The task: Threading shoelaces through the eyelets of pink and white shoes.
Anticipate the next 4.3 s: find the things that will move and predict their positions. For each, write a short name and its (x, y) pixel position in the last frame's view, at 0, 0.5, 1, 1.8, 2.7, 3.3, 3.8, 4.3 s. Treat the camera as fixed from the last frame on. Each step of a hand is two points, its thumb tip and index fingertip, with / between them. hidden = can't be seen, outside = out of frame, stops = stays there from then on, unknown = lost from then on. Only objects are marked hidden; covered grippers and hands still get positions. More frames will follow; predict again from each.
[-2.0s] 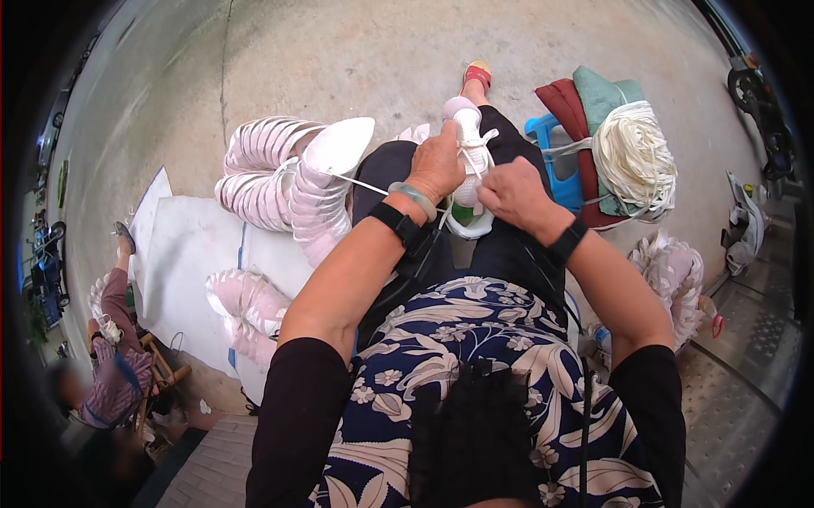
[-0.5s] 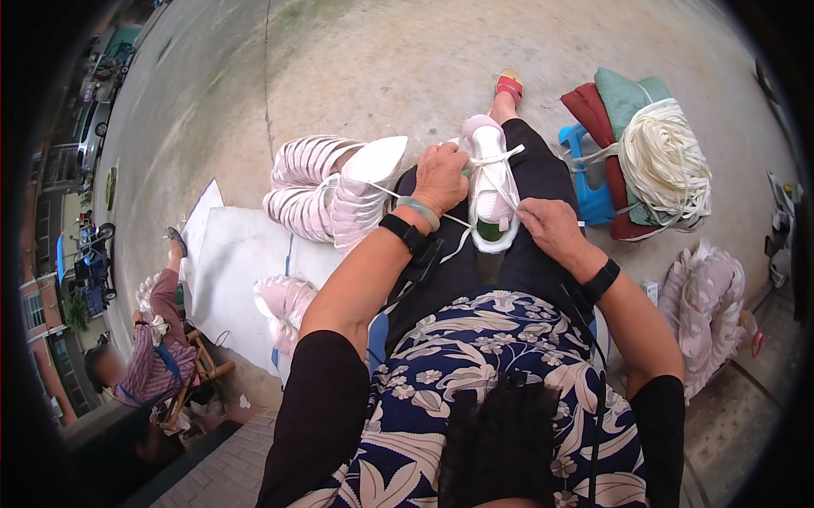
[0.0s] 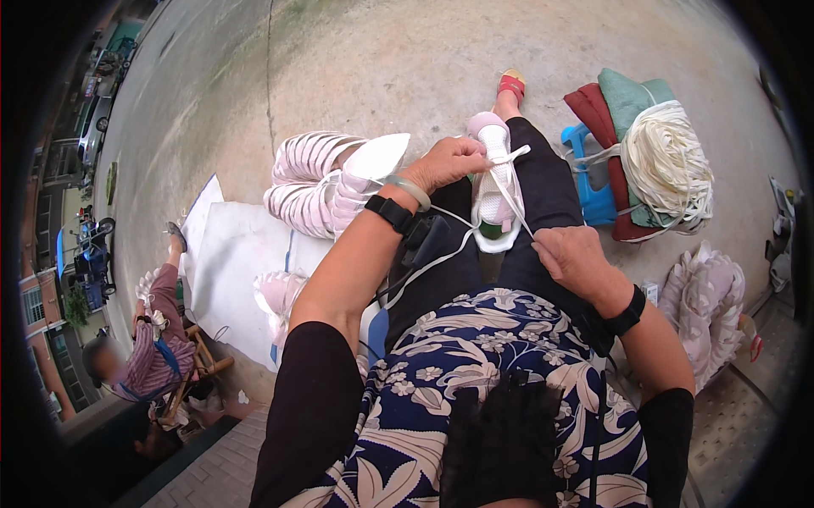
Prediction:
flat white shoelace: (499, 171) (512, 193) (507, 166) (498, 159) (494, 176) (506, 197) (568, 505) (642, 501)
left hand: (486, 168)/(482, 167) (486, 170)/(485, 157) (488, 190)/(482, 187) (492, 210)/(488, 207) (479, 247)/(479, 247) (467, 312)/(472, 306) outside outside/(544, 448)
right hand: (538, 247)/(549, 249) (595, 335)/(599, 331) (539, 153)/(546, 163) (513, 132)/(510, 130) (495, 171)/(502, 152) (534, 236)/(530, 212) unknown

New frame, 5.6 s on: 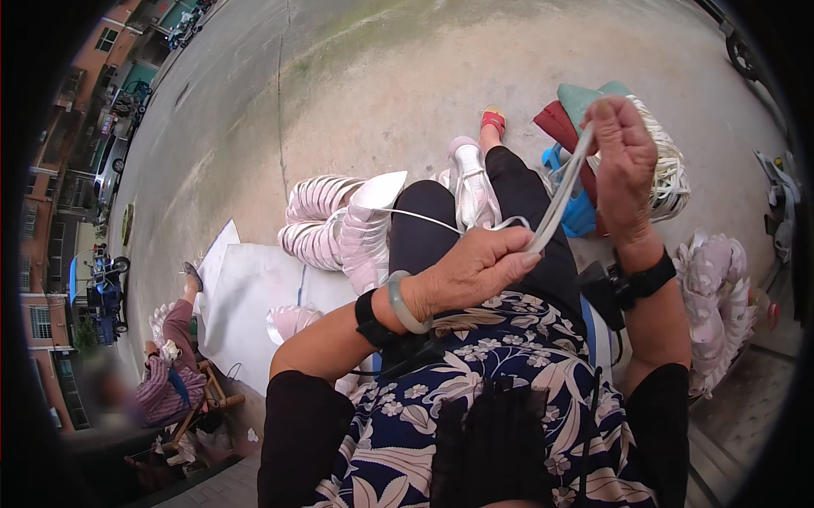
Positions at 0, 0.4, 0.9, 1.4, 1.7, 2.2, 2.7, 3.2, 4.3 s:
flat white shoelace: (541, 235) (525, 261) (506, 275) (501, 255) (505, 244) (514, 240) (521, 226) (517, 218) (474, 198)
left hand: (534, 257)/(537, 260) (503, 287)/(487, 291) (522, 287)/(492, 290) (519, 284)/(494, 292) (527, 279)/(501, 278) (521, 280)/(502, 283) (527, 283)/(509, 281) (528, 260)/(514, 257) (432, 208)/(429, 190)
right hand: (603, 109)/(591, 116) (657, 115)/(651, 125) (464, 163)/(482, 145) (459, 163)/(472, 157) (469, 151)/(483, 150) (494, 199)/(500, 190) (505, 196)/(507, 194) (483, 206)/(475, 191) (537, 200)/(536, 188)

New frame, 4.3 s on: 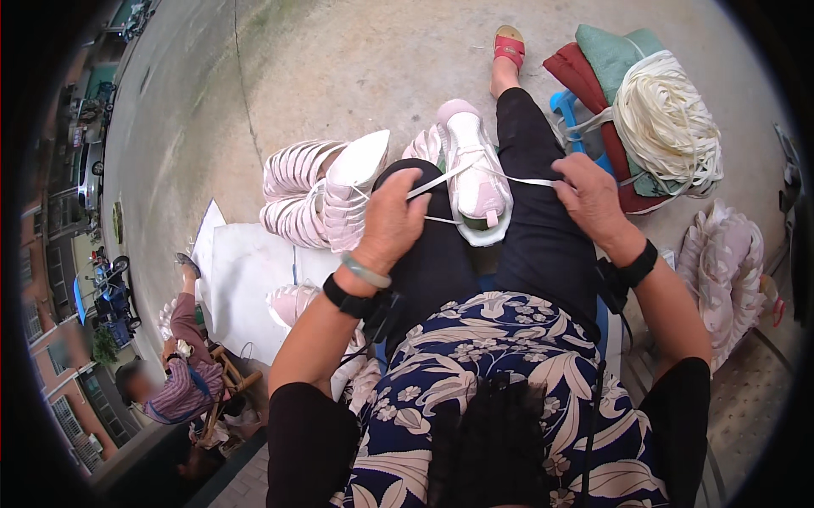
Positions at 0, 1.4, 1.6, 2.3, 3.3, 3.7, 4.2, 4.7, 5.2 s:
left hand: (424, 196)/(418, 174) (193, 267)/(193, 268) (251, 232)/(256, 244) (456, 155)/(449, 164) (436, 165)/(441, 167) (440, 167)/(443, 170) (444, 162)/(444, 171) (450, 158)/(446, 161) (460, 170)/(444, 151)

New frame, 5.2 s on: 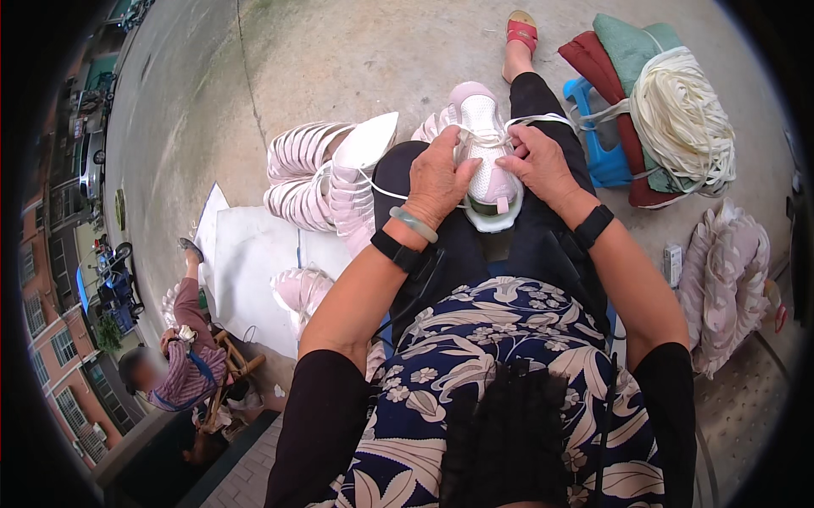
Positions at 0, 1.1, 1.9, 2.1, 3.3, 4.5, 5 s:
flat white shoelace: (486, 137) (502, 135) (480, 134) (489, 141) (490, 139) (510, 131) (509, 132)
left hand: (472, 156)/(456, 136) (466, 162)/(458, 154) (464, 148)/(469, 135) (461, 148)/(465, 134) (469, 129)/(466, 139) (502, 141)/(500, 136) (506, 148)/(504, 140)
right hand: (504, 159)/(510, 137) (474, 159)/(480, 153) (482, 147)/(488, 145) (558, 184)/(564, 186) (521, 175)/(517, 160) (514, 160)/(517, 144) (520, 155)/(520, 143)

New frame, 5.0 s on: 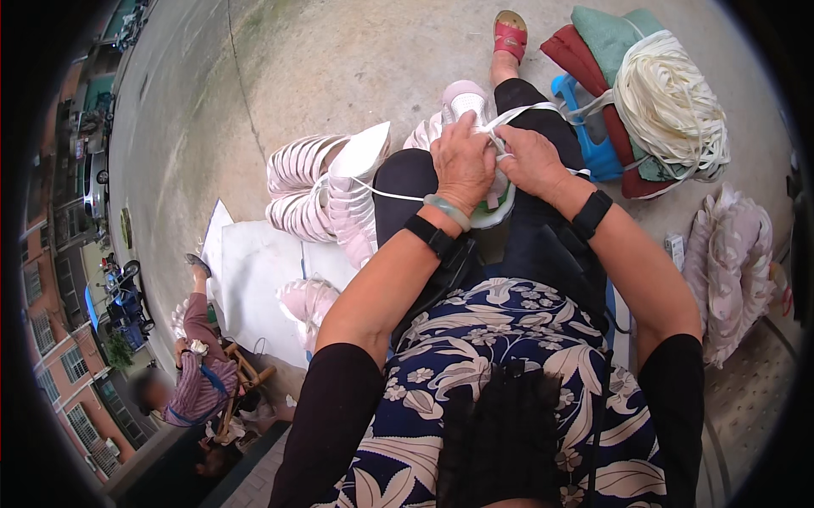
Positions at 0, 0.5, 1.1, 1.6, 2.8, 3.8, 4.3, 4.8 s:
flat white shoelace: (495, 133) (496, 128) (461, 146) (465, 147) (475, 142) (469, 144) stops
left hand: (490, 150)/(488, 142) (486, 141)/(484, 137) (304, 305)/(300, 301) (431, 180)/(430, 161) (460, 168)/(452, 171) (420, 146)/(416, 149) (409, 159)/(411, 159) (371, 209)/(369, 204)
right hand: (504, 156)/(504, 144) (504, 156)/(500, 138) (505, 172)/(509, 160) (491, 137)/(488, 128) (487, 159)/(498, 136) (511, 151)/(515, 147) (536, 169)/(531, 162) (603, 179)/(599, 174)

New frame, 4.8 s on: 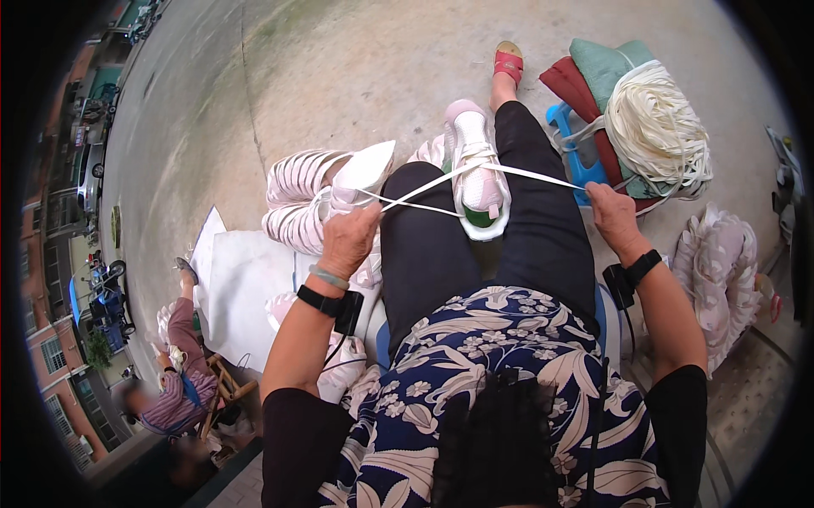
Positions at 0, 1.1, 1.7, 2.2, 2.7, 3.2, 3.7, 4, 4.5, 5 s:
flat white shoelace: (477, 164) (481, 164) (485, 157) (481, 157) (482, 158) (480, 156) (486, 157) (484, 157) (487, 158) (503, 151)
left hand: (377, 216)/(377, 211) (454, 194)/(448, 194) (457, 161)/(445, 165) (441, 164)/(437, 176) (441, 161)/(441, 166) (447, 162)/(444, 161) (456, 160)/(445, 145) (460, 166)/(437, 147) (469, 183)/(456, 176) (465, 180)/(462, 174)
right hand: (594, 197)/(591, 192) (510, 186)/(512, 190) (509, 161)/(507, 159) (505, 159)/(504, 158) (507, 162)/(507, 162) (508, 165)/(507, 161) (514, 163)/(520, 156) (500, 181)/(510, 156) (512, 173)/(510, 164) (472, 174)/(473, 170)

